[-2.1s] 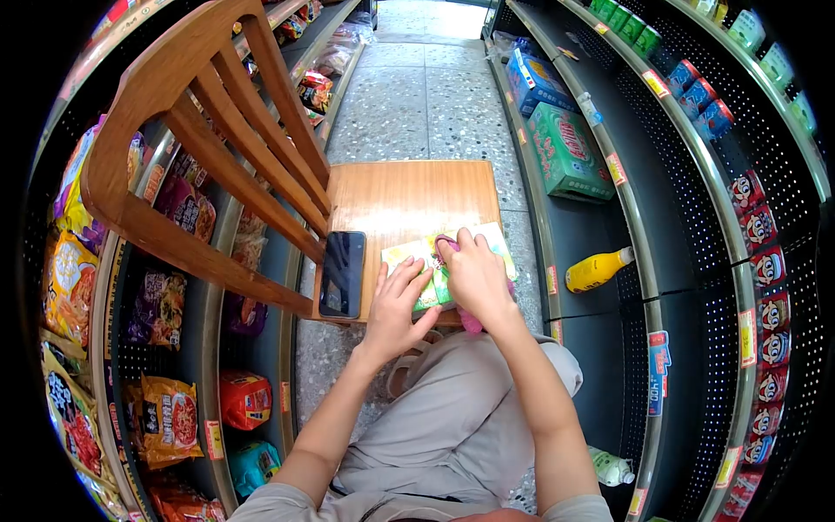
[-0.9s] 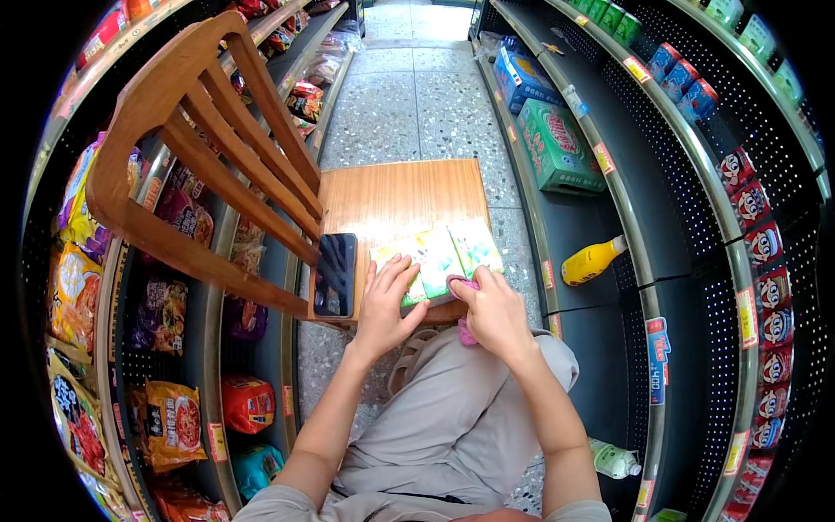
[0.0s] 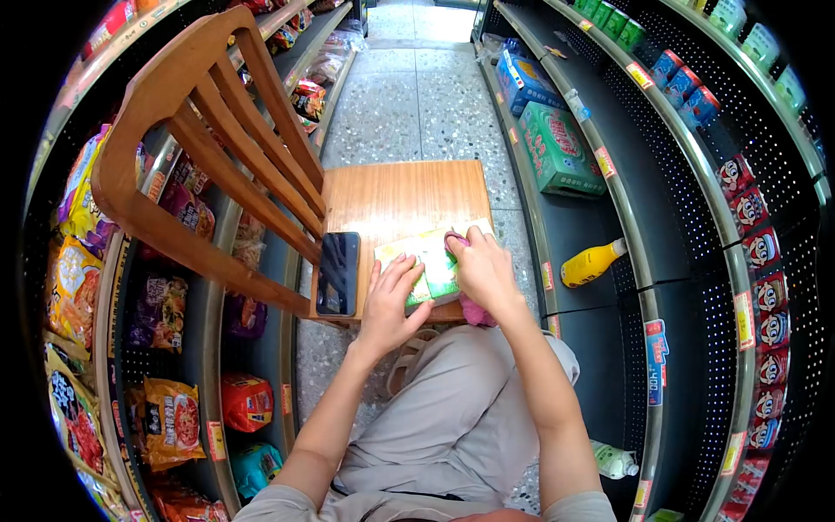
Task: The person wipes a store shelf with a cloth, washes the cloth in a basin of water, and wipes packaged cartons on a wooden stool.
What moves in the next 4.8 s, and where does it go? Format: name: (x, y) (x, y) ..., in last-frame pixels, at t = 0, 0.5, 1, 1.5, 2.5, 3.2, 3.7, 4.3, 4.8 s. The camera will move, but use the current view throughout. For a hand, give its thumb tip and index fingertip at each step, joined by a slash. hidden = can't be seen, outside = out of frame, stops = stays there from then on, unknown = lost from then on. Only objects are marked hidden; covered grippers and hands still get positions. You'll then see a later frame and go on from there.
pink cloth: (467, 287) (473, 306) (482, 308) (478, 286) (489, 304) (491, 287) (491, 284) (501, 305) (508, 295)
left hand: (428, 303)/(421, 267) (429, 301)/(424, 269) (460, 308)/(466, 279) (457, 305)/(465, 279) (465, 305)/(467, 277) (467, 302)/(474, 277) stops
right hand: (461, 257)/(455, 246) (480, 297)/(468, 279) (490, 301)/(481, 281) (477, 263)/(471, 246) (494, 296)/(481, 281) (490, 262)/(481, 249) (486, 251)/(478, 238) (504, 290)/(495, 277) (511, 275)/(499, 262)

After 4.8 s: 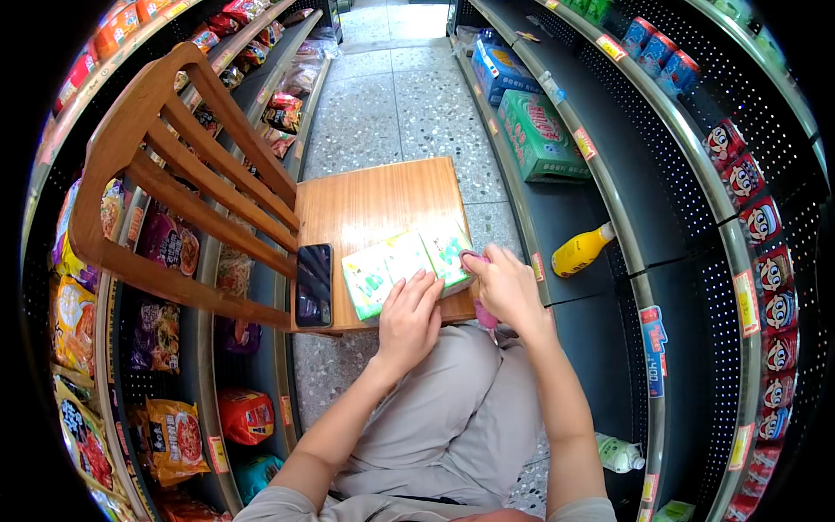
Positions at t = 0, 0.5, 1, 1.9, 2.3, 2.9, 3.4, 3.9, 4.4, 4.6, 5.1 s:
green and white drink carton pack: (407, 269) (406, 269) (409, 268) (432, 262) (406, 258) (371, 268) (377, 268) (370, 279) (374, 283) (378, 283) (407, 269)
pink cloth: (480, 295) (471, 265) (479, 290) (476, 298) (430, 291) (388, 279) (401, 283) (387, 298) (422, 329) (424, 331) (444, 315)
right hand: (481, 274)/(468, 261) (465, 239)/(451, 227) (478, 268)/(464, 255) (488, 296)/(471, 267) (447, 312)/(417, 290) (374, 265)/(363, 246) (399, 268)/(387, 247) (400, 321)/(375, 297) (419, 316)/(410, 282) (411, 314)/(414, 283) (439, 303)/(440, 280)

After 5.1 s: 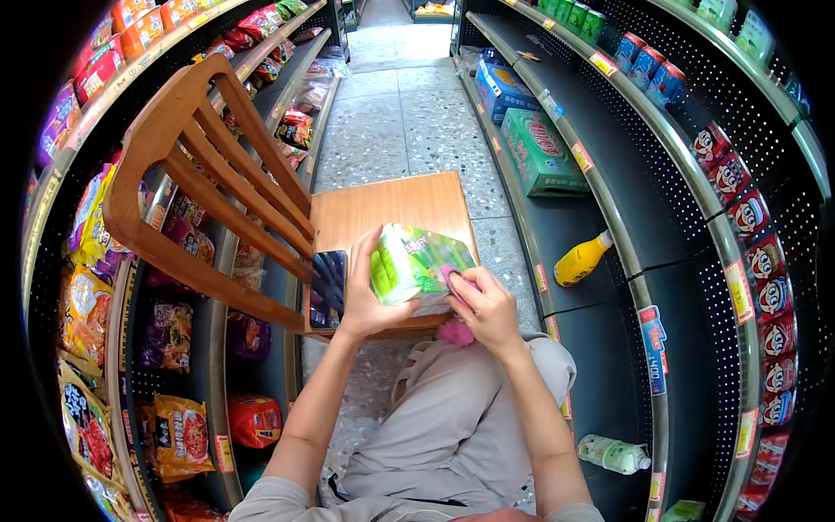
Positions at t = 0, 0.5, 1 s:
pink cloth: (454, 311) (412, 309) (392, 306)
left hand: (414, 303)/(377, 227) (389, 331)/(348, 270) (391, 332)/(348, 276)
right hand: (448, 300)/(450, 277) (410, 324)/(395, 306) (381, 320)/(367, 301)

